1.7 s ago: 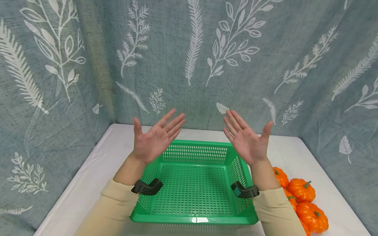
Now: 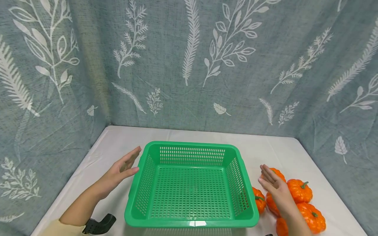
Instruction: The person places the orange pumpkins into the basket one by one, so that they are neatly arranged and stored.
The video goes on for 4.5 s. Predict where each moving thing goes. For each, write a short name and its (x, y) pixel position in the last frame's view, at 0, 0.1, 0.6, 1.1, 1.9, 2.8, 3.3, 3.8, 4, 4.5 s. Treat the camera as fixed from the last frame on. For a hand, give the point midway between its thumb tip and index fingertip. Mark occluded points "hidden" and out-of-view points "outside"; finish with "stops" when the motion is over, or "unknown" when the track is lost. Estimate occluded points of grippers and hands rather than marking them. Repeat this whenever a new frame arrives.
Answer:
small orange pumpkin: (258, 200) (258, 200) (258, 200) (258, 200) (255, 197) (263, 180) (253, 163) (225, 152) (210, 152) (177, 154)
left hand: (134, 156) (135, 158) (135, 163) (137, 164) (138, 166) stops
right hand: (251, 167) (250, 170) (248, 176) (244, 186) (238, 192) (250, 174) (241, 157) (214, 149) (198, 149) (168, 152)

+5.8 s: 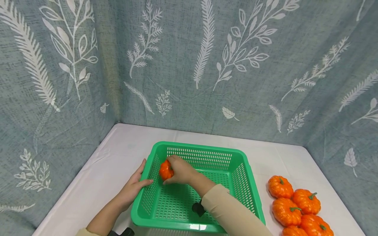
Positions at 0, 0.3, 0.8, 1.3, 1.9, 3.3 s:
right hand: (158, 169) (158, 170) (159, 171) (158, 169) (171, 151) (266, 165)

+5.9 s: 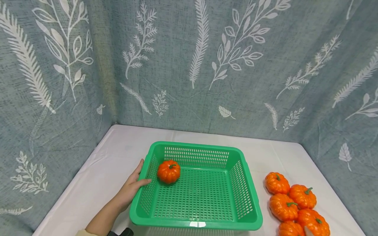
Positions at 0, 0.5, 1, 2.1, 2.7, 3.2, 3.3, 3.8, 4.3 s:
small orange pumpkin: (291, 229) (292, 222) (293, 216) (245, 160) (210, 156) (197, 164) (196, 165) (193, 172) (191, 173)

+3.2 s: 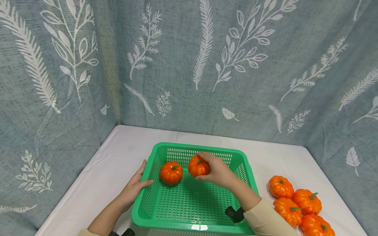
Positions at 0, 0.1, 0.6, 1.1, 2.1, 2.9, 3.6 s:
small orange pumpkin: (200, 167) (198, 168) (195, 174) stops
right hand: (189, 164) (188, 165) (185, 171) (183, 173) (185, 173) (197, 161) (242, 151)

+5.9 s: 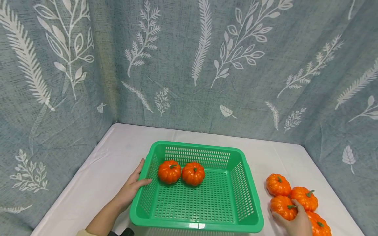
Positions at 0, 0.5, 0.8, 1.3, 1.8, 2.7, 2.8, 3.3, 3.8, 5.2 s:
small orange pumpkin: (284, 208) (287, 198) (288, 194) (290, 188) (283, 171) (239, 157) (234, 158) (220, 161) (216, 169) (215, 175)

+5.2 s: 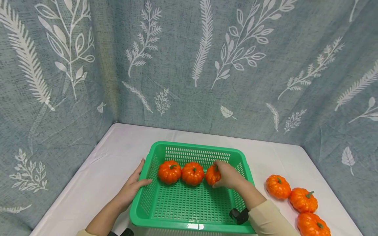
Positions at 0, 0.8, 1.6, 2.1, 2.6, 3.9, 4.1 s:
right hand: (205, 174) (205, 174) (206, 171) (216, 157) (242, 153) (266, 175) (265, 177)

